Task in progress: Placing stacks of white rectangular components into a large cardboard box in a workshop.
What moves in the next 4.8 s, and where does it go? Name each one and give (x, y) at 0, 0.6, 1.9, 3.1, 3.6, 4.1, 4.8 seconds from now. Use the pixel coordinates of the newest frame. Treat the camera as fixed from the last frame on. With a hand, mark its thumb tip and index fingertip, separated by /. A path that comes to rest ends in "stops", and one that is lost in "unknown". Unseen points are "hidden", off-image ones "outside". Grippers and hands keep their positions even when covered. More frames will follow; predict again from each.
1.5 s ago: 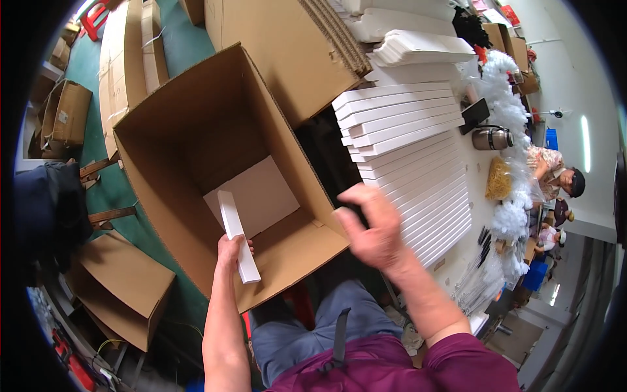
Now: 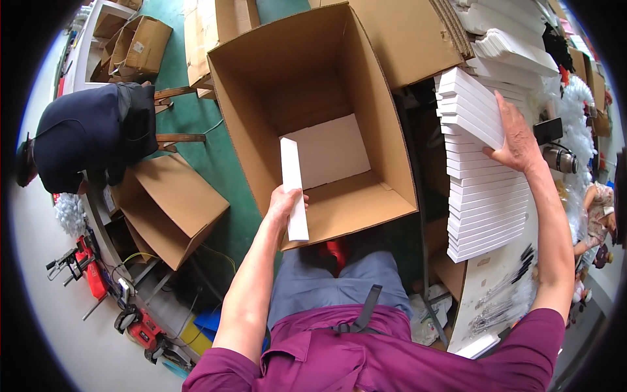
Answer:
long narrow white box: (293, 189) (298, 188) (313, 169) (309, 163) (304, 166) stops
small stack of long white boxes: (475, 110) (483, 121) (343, 130) (321, 115) (327, 116) (326, 115) (324, 110)
left hand: (300, 190)/(299, 189) (305, 189)/(303, 188) (318, 168)/(319, 169) (315, 158)/(314, 161) (310, 163)/(308, 163) stops
right hand: (492, 148)/(498, 90) (500, 163)/(513, 100) (335, 134)/(361, 112) (324, 123)/(310, 104) (330, 121)/(314, 105) (329, 119)/(314, 103) (327, 113)/(311, 97)

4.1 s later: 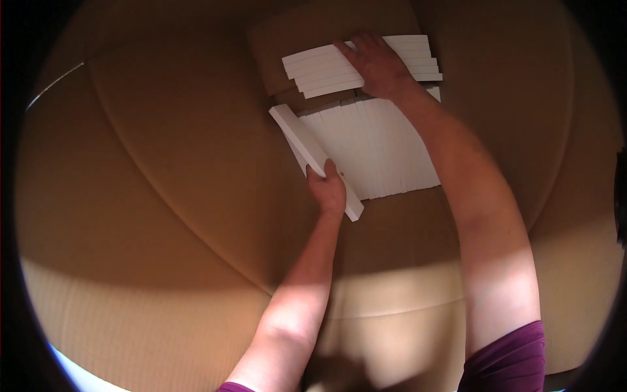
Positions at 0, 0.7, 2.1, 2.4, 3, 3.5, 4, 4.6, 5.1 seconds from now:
long narrow white box: (316, 161) (318, 164) (319, 162) (318, 164) (315, 165) (328, 120) (342, 80) (338, 74) (352, 68)
small stack of long white boxes: (362, 64) (358, 52) (366, 95) (363, 94) (357, 94) (351, 91) (361, 91) stops
left hand: (327, 158)/(323, 156) (326, 157)/(322, 154) (319, 143)/(317, 140) (317, 140)/(315, 137) (312, 137)/(310, 133) (328, 127)/(321, 121) (324, 80)/(318, 69) (337, 70)/(335, 60) (308, 73)/(299, 70)
right hand: (369, 72)/(337, 39) (364, 59)/(331, 27) (361, 112)/(348, 70) (362, 112)/(363, 66) (378, 85)/(391, 54) (379, 85)/(397, 57) (378, 86)/(401, 59) (374, 87)/(396, 60) unknown

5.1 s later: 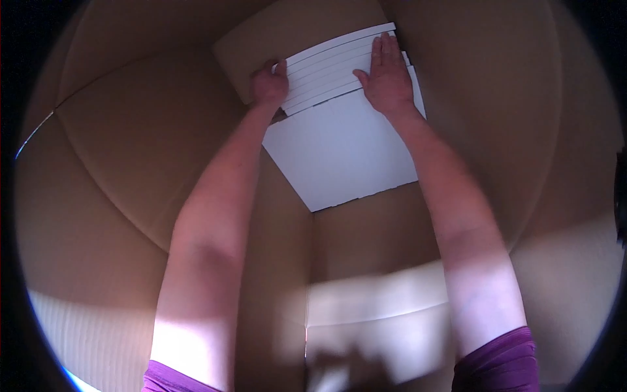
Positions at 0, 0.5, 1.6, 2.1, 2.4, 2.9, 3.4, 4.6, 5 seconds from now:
long narrow white box: (331, 42) (335, 42) (323, 44) (328, 23) stops
small stack of long white boxes: (340, 74) (342, 71) (336, 73) (338, 69) (336, 66) (339, 62) (344, 55) (356, 46) (356, 46)
left hand: (283, 62)/(274, 60) (287, 61)/(279, 62) (275, 73)/(269, 81) (305, 91)/(283, 95) (308, 100)/(289, 103) (283, 79)/(264, 56) (292, 76)/(282, 51) (341, 94)/(317, 73) (573, 88)/outside

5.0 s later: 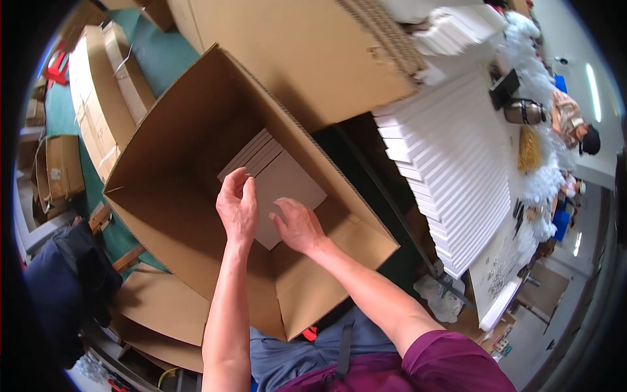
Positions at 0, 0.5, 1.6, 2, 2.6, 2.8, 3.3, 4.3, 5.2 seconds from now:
wide stack of long white boxes: (470, 232) (470, 232) (473, 216) (471, 226) (469, 230) (471, 239) (489, 226) (275, 232) (276, 199)
left hand: (250, 180)/(244, 170) (400, 220)/(368, 194) (440, 224)/(418, 221) (439, 253)/(424, 247) (453, 255)/(431, 237) (450, 269)/(433, 250) (441, 308)/(424, 271) (260, 250)/(262, 253) (265, 215)/(260, 215)
right hand: (274, 215)/(278, 202) (394, 281)/(387, 280) (466, 251)/(446, 242) (463, 262)/(440, 254) (467, 256)/(446, 246) (464, 272)/(445, 259) (480, 284)/(462, 253) (291, 234)/(277, 242) (287, 211)/(281, 218)

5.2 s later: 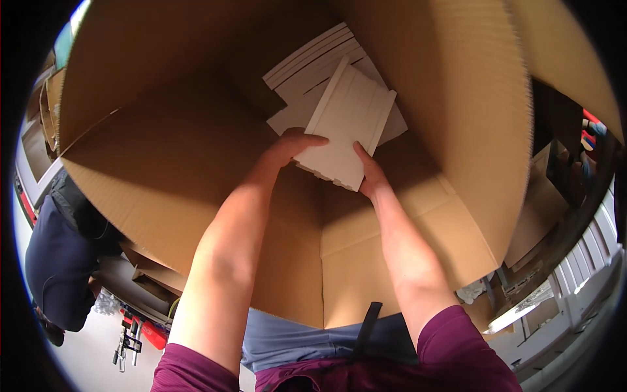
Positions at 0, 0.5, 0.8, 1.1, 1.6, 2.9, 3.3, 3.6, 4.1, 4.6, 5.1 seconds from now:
bundle of four long white boxes: hidden hidden hidden hidden hidden (327, 104) (329, 104) (327, 104) (270, 40) (277, 28) (282, 26)
left hand: (326, 143)/(316, 138) (317, 139)/(311, 131) (315, 143)/(311, 130) (313, 141)/(300, 126) (317, 138)/(300, 114) (321, 136)/(300, 102) (324, 133)/(302, 102) (325, 133)/(308, 108) (266, 67)/(248, 41) (270, 50)/(261, 25) (277, 42)/(263, 28)
right hand: (356, 142)/(343, 146) (338, 145)/(340, 149) (333, 145)/(338, 151) (333, 140)/(342, 144) (344, 135)/(356, 140) (342, 128)/(367, 134) stops

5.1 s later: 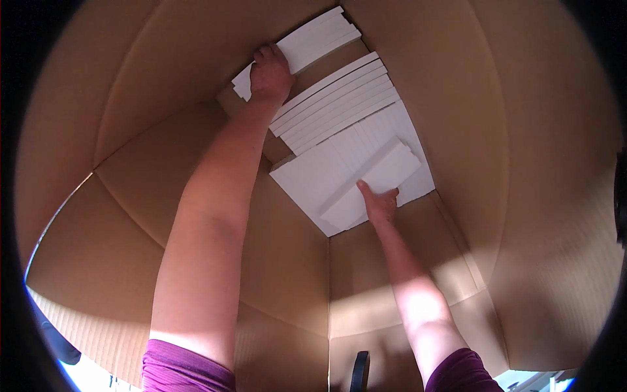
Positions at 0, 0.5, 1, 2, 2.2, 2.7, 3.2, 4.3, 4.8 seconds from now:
wide stack of long white boxes: (371, 186) (373, 185) (373, 186) (371, 179) (374, 180) (378, 178) (371, 176) (307, 81) (303, 79)
bundle of four long white boxes: (297, 50) (297, 52) (270, 69) stops
left hand: (290, 71)/(273, 51) (296, 76)/(284, 78) (325, 77)/(302, 67) (361, 189)/(359, 171) (366, 204)/(355, 177) (363, 201)/(352, 174) (360, 199)/(351, 172) (299, 105)/(284, 83) (286, 94)/(283, 80)
right hand: (358, 183)/(391, 191) (360, 183)/(393, 190) (360, 182)/(391, 189) (362, 181)/(392, 187) (377, 180)/(392, 184) (382, 182)/(386, 181) stops

